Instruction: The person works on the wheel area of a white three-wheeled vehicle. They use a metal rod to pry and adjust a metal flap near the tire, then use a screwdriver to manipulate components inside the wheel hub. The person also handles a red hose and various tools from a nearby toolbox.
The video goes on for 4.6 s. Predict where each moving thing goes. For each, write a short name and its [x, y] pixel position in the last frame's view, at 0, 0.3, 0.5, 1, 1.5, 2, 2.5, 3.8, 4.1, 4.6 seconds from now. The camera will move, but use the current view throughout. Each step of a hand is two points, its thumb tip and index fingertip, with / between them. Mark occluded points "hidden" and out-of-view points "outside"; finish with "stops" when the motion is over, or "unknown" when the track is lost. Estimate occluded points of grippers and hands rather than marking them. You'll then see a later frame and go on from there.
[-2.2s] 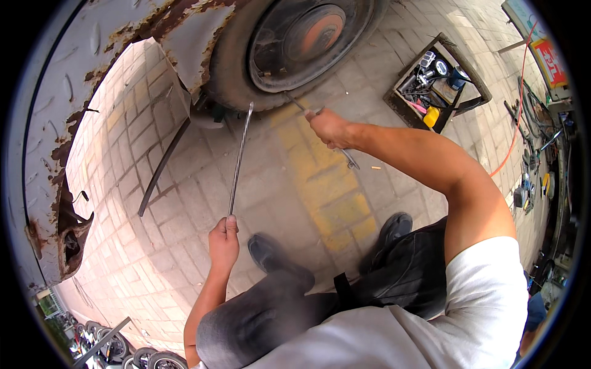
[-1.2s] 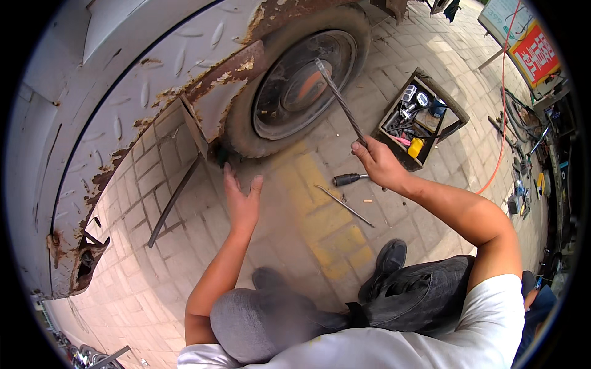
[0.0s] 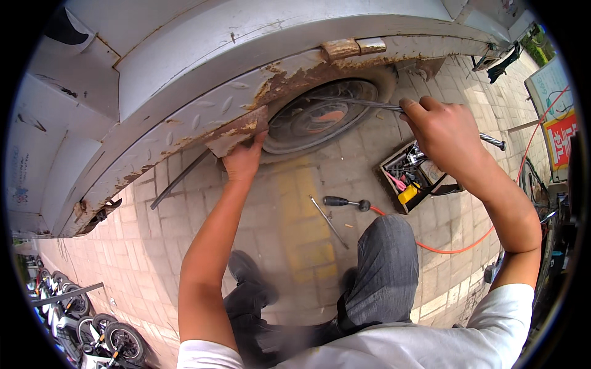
long twisted steel pry bar: [406, 111] [402, 96] [402, 82] [400, 118] [421, 135] [427, 140] [427, 123] [383, 141] [360, 151] [316, 187]
left hand: [270, 131]/[237, 127] [274, 117]/[248, 123] [274, 117]/[246, 120] [273, 119]/[244, 114] [297, 102]/[258, 96] [287, 159]/[247, 158] [252, 141]/[225, 138] [256, 159]/[238, 154] [260, 163]/[248, 160] [331, 174]/[331, 171]
right hand: [420, 121]/[415, 112] [414, 106]/[408, 95] [403, 94]/[401, 89] [382, 121]/[378, 105] [402, 131]/[404, 124] [447, 163]/[451, 177] [455, 150]/[458, 168] [390, 192]/[388, 211] [359, 210]/[359, 223] [351, 211]/[346, 233]

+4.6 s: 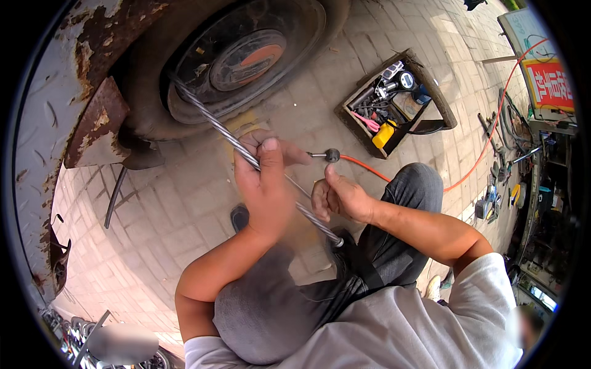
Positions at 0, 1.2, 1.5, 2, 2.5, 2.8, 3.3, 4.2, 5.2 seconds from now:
long twisted steel pry bar: [254, 162] [244, 169] [251, 155] [261, 141] [265, 135] [261, 138] [279, 152] [244, 68] [227, 63]
thin smooth steel tire lever: [307, 195] [321, 114] [358, 84] [400, 63] outside [328, 38] [303, 77] [299, 63] [263, 57]
left hand: [270, 139]/[272, 132] [261, 153]/[259, 141] [274, 143]/[269, 134] [286, 133]/[280, 122] [286, 129]/[281, 120] [284, 133]/[280, 124] [326, 201]/[316, 175] [221, 114]/[166, 102] [211, 120]/[154, 98]
right hand: [316, 175]/[315, 202] [322, 110]/[317, 124] [362, 82]/[358, 101] [397, 65]/[396, 86] outside [323, 36]/[355, 74] [304, 88]/[301, 106] [296, 74]/[280, 87] [249, 72]/[245, 88]

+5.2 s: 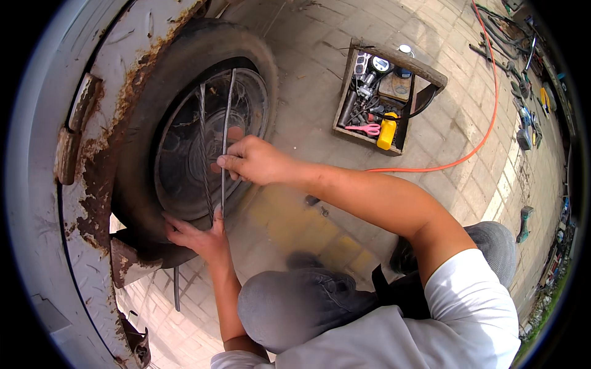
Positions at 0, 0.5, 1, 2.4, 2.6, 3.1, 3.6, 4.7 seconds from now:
long twisted steel pry bar: [205, 157] [192, 168] [188, 165] [162, 185] [163, 193] [177, 183] [179, 186] [195, 164]
thin smooth steel tire lever: [225, 140] [210, 145] [205, 144] [177, 161] [180, 170] [192, 159] [195, 160] [213, 140]
large screwdriver with gray metal handle: [352, 96] [352, 96] hidden [411, 97] [442, 123] [320, 58] [300, 39] [245, 138]
wheel with black tire and orange-marked hub: [222, 140] [222, 140] [221, 142] [208, 156] [211, 160] [215, 151] [217, 153] [223, 144]
left hand: [219, 206]/[165, 212] [222, 213]/[163, 214] [202, 205]/[168, 213] [193, 217]/[164, 226] [195, 220]/[166, 229] [198, 215]/[165, 220] [199, 220]/[167, 224] [193, 211]/[166, 216]
right hand: [219, 162]/[227, 173] [208, 169]/[216, 170] [332, 96]/[335, 82] [423, 120]/[422, 120] [450, 156]/[447, 150] [358, 57]/[362, 44] [332, 30]/[334, 16] [232, 163]/[229, 169]

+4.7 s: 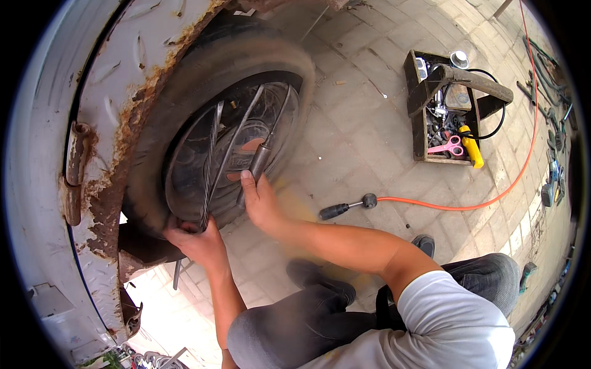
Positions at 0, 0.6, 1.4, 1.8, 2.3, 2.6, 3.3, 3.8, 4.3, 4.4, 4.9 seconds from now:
long twisted steel pry bar: [210, 168] [209, 185] [207, 174] [195, 194] [190, 199] [189, 200] [193, 197] [225, 210] [223, 211] [217, 218] [226, 207]
thin smooth steel tire lever: [231, 146] [246, 158] [309, 153] [355, 90] [344, 98] [351, 95] [252, 144] [260, 153] [257, 145] [247, 152] [240, 144]
large screwdriver with gray metal handle: [266, 145] [244, 152] [239, 144] [224, 151] [218, 158] [218, 159] [228, 162] [245, 192] [248, 198] [263, 197] [360, 102]
left hand: [202, 215]/[175, 217] [234, 228]/[177, 220] [208, 203]/[176, 220] [210, 208]/[191, 224] [213, 208]/[199, 227] [213, 209]/[200, 225] [212, 214]/[199, 225] [247, 222]/[201, 222] [248, 211]/[238, 210] [239, 211]/[231, 216] [222, 207]/[156, 222]
right hand: [246, 175]/[243, 178] [227, 195]/[224, 202] [301, 153]/[309, 163] [332, 89]/[339, 93] [310, 91]/[322, 95] [382, 104]/[382, 119] [235, 177]/[232, 188] [235, 196]/[238, 191] [236, 202]/[244, 185] [254, 201]/[260, 185] [340, 101]/[343, 100]

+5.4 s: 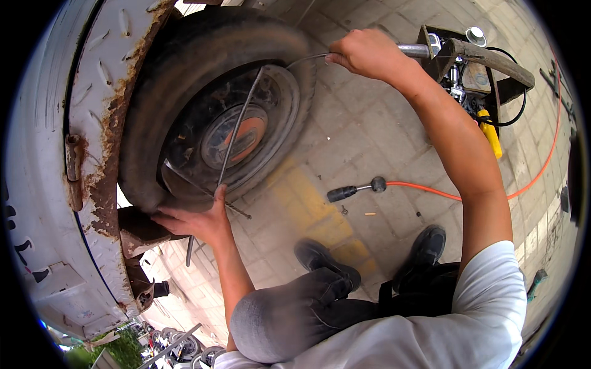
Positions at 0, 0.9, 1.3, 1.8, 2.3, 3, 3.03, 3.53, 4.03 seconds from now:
thin smooth steel tire lever: [238, 125] [233, 122] [243, 125] [277, 122] [353, 108] [346, 25] [346, 26] [352, 86] [288, 119]
large screwdriver with gray metal handle: [358, 51] [334, 82] [314, 130] [270, 130] [333, 174] stops
left hand: [225, 185]/[157, 207] [219, 182]/[157, 208] [217, 183]/[156, 207] [225, 196]/[168, 210] [197, 215]/[189, 209] [164, 219]/[171, 202] [164, 219]/[171, 202] [166, 221]/[173, 204] [176, 225]/[183, 206]
right hand: [331, 58]/[346, 54] [327, 89]/[334, 91] [312, 136]/[306, 150] [270, 142]/[251, 150] [347, 108]/[345, 112] [349, 26]/[357, 19] [348, 25]/[356, 18] [359, 91]/[349, 96] [284, 131]/[289, 120]

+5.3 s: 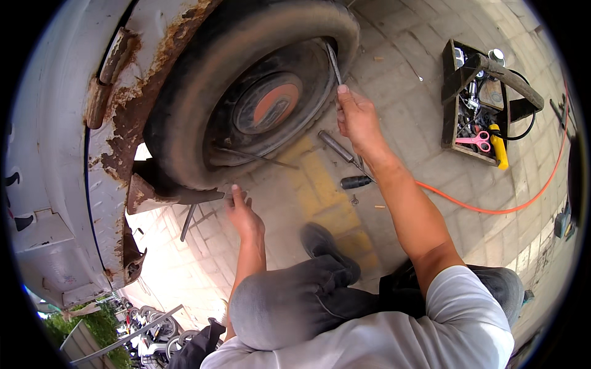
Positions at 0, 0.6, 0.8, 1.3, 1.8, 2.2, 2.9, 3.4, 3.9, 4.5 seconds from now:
long twisted steel pry bar: [257, 158] [311, 178] [342, 151] [320, 144] [406, 93] [416, 53] [407, 69] [384, 115] [303, 99] [389, 40]
thin smooth steel tire lever: [344, 92] [321, 106] [324, 119] [324, 119] [334, 108] stops
left hand: [234, 184]/[230, 182] [322, 200]/[324, 201] [321, 187]/[320, 188] [317, 181]/[316, 187] [213, 165]/[162, 169] [200, 161]/[159, 169] [207, 162]/[164, 175] [214, 165]/[170, 179] [212, 170]/[174, 181] [226, 185]/[221, 182]
right hand: [337, 86]/[334, 109] [315, 101]/[315, 108] [329, 86]/[297, 103] [334, 121]/[314, 132] [389, 82]/[389, 84] [381, 49]/[388, 50] [368, 60]/[377, 62] [384, 120]/[371, 130] [282, 123]/[285, 132] [403, 55]/[422, 57]

